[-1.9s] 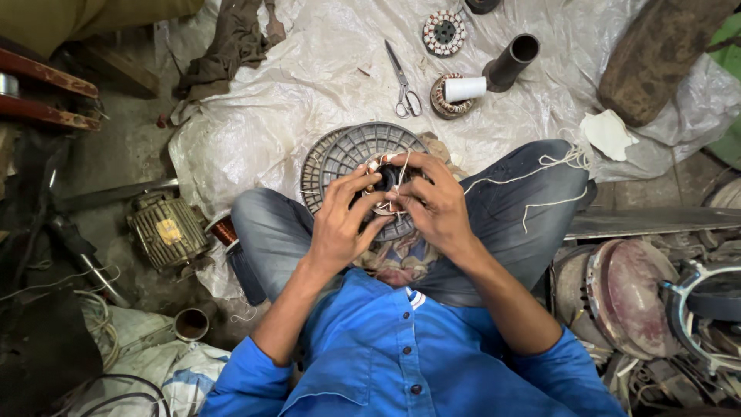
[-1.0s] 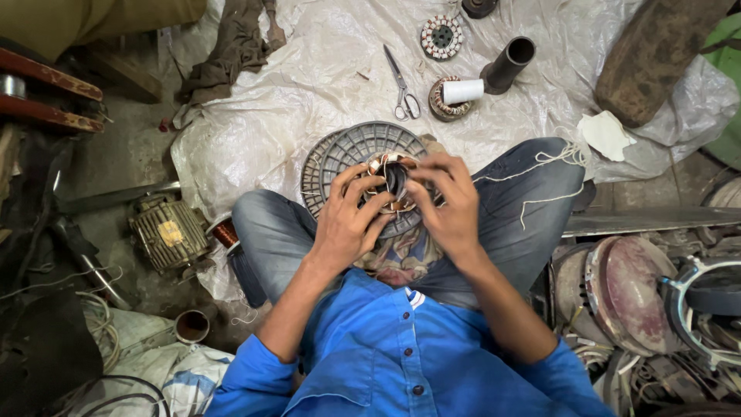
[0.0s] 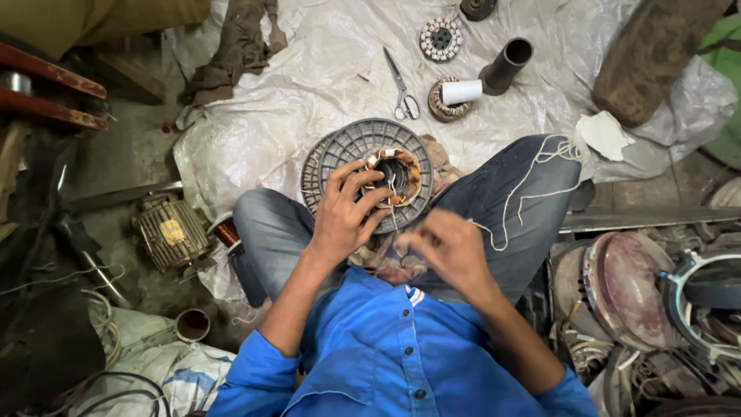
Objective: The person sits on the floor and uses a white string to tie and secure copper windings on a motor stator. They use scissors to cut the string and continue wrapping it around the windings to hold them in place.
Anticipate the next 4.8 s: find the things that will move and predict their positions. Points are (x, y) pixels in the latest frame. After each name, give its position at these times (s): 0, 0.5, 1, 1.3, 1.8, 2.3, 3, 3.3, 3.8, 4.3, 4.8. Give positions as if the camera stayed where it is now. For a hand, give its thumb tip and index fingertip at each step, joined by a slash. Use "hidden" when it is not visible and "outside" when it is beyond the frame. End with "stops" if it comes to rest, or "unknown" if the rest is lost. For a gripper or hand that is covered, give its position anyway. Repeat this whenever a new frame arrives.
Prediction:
white string: (475, 226) (451, 239) (434, 230) (421, 230) (415, 237) (426, 232) (405, 232) (396, 240) (374, 236) (355, 198) (359, 196)
left hand: (386, 210)/(385, 194) (385, 210)/(385, 192) (376, 212)/(385, 196) (376, 213)/(382, 193) (390, 244)/(394, 229) (409, 278)/(405, 235) (358, 281)/(352, 242) (335, 285)/(340, 283) (360, 278)/(343, 232) (231, 208)/(200, 194) (207, 220)/(227, 216)
right hand: (398, 250)/(415, 243) (397, 288)/(392, 280) (395, 291)/(394, 292) (391, 308)/(393, 298) (410, 319)/(406, 309) (439, 268)/(442, 260) (428, 246)/(426, 240) (448, 218)/(449, 209) (387, 264)/(381, 248) (465, 193)/(469, 186) (473, 193)/(479, 187)

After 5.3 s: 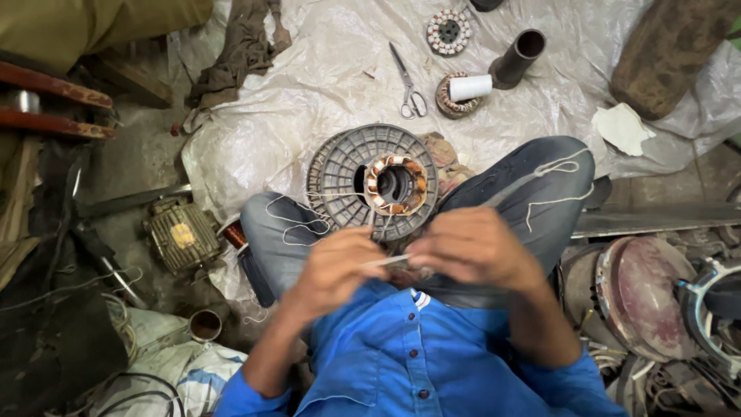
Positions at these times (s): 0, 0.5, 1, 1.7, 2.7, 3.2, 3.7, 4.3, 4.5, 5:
white string: (388, 261) (389, 239) (360, 195) (379, 248) (329, 226) (331, 223) (301, 222) (308, 225) (329, 222) (377, 262)
left hand: (371, 269)/(373, 257) (367, 269)/(347, 230) (292, 235)/(283, 224) (344, 271)/(343, 265) (401, 251)/(395, 225) (391, 224)/(387, 218) (382, 221)/(382, 197) (387, 247)/(385, 241) (381, 249)/(379, 242) (395, 295)/(402, 290)
right hand: (418, 260)/(421, 247) (413, 253)/(414, 242) (467, 202)/(472, 194) (461, 209)/(464, 198) (410, 241)/(408, 226) (431, 202)/(434, 201) (413, 186)/(414, 181) (416, 206)/(421, 181) (409, 235)/(411, 218) (408, 286)/(399, 262)

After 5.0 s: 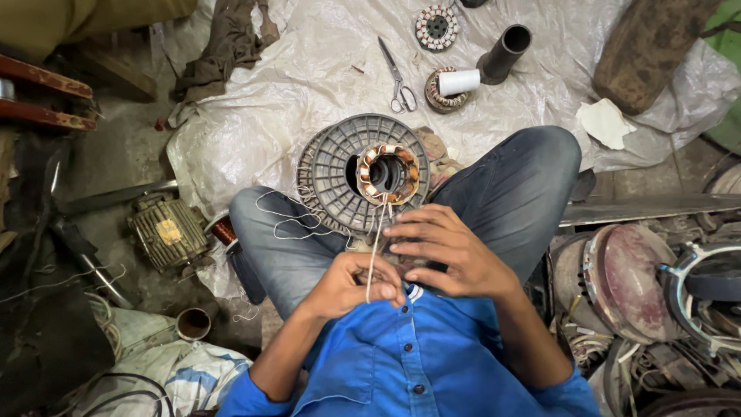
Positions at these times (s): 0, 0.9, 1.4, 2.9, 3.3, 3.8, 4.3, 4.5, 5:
white string: (373, 255) (375, 222) (421, 188) (437, 189) (433, 184) (410, 208) (419, 191) (433, 199) (416, 203)
left hand: (391, 286)/(397, 282) (369, 250)/(384, 250) (369, 245)/(379, 244) (374, 250)/(384, 250) (369, 247)/(379, 246) (372, 249)/(383, 248) stops
right hand: (404, 277)/(395, 252) (412, 200)/(420, 180) (598, 120)/(625, 103) (508, 155)/(543, 125) (529, 156)/(529, 156) (435, 219)/(440, 210) (439, 208)/(445, 176) (473, 189)/(476, 184) (430, 209)/(437, 196)

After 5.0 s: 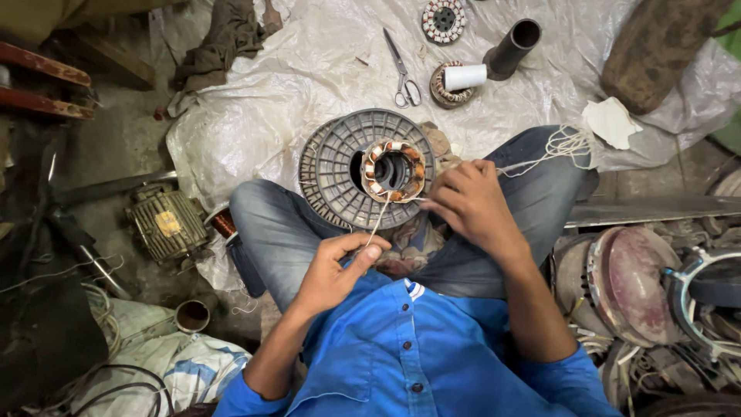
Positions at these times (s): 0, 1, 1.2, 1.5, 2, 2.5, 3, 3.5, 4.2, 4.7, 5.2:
white string: (419, 199) (477, 159) (479, 160) (470, 162) (484, 159) (487, 157) (483, 186) (504, 194) (487, 200) (472, 206) (469, 206)
left hand: (376, 249)/(384, 247) (382, 167)/(378, 139) (383, 148)/(377, 128) (400, 201)/(396, 178) (398, 197)/(392, 181) (398, 201)/(400, 185) (399, 199)/(399, 183) (397, 201)/(399, 184) (395, 201)/(400, 182) (391, 200)/(395, 179) (393, 202)/(394, 178)
right hand: (433, 206)/(440, 193) (414, 205)/(419, 198) (415, 200)/(422, 194) (410, 211)/(413, 203) (404, 186)/(410, 174) (405, 178)/(408, 164) (423, 214)/(421, 204) (407, 228)/(423, 206) (403, 232)/(417, 218) (421, 231)/(420, 230) (410, 231)/(408, 229)

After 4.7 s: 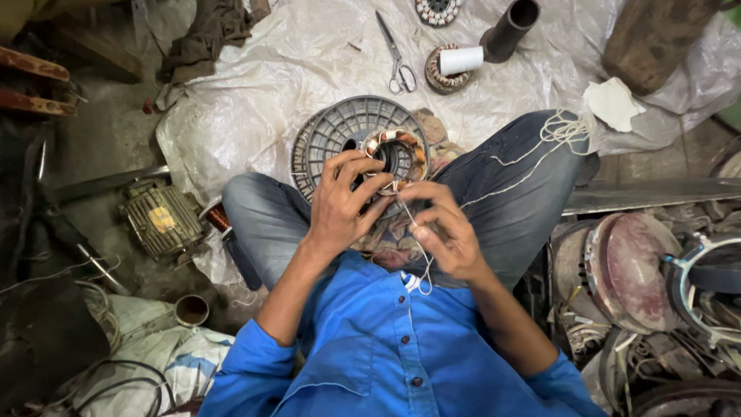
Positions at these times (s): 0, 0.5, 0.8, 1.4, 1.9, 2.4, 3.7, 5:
white string: (469, 204) (466, 204) (465, 204) (461, 207) (461, 206) (461, 207) (462, 205) (444, 227)
left hand: (386, 197)/(389, 176) (388, 199)/(389, 176) (391, 197)/(386, 176) (389, 197)/(395, 183) (389, 197)/(389, 185) (392, 194)/(391, 180) (374, 198)/(388, 180) (358, 248)/(363, 231)
right hand: (417, 230)/(416, 229) (405, 230)/(404, 228) (418, 221)/(413, 223) (403, 232)/(399, 235) (403, 235)/(400, 234) (408, 241)/(408, 239) (375, 246)/(377, 246) (474, 166)/(476, 162)

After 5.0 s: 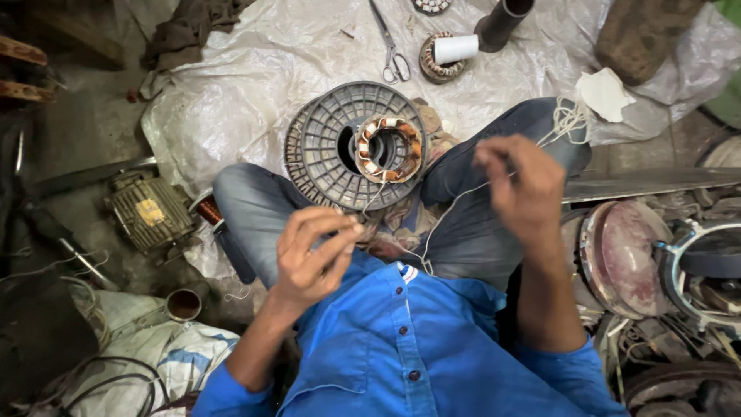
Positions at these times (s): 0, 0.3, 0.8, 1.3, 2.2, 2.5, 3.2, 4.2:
white string: (442, 217) (425, 241) (421, 234) (427, 218) (424, 218) (433, 219) (400, 258) (377, 195)
left hand: (356, 240)/(361, 222) (407, 225)/(403, 203) (380, 198)/(375, 193) (377, 188)/(371, 161) (383, 219)/(381, 211) (382, 237)/(382, 225) (371, 275)/(373, 230) (312, 295)/(351, 304)
right hand: (472, 155)/(474, 151) (420, 219)/(427, 206) (428, 175)/(432, 169) (434, 151)/(438, 149) (423, 174)/(430, 151) (372, 285)/(362, 264) (412, 223)/(414, 210) (660, 43)/(699, 9)

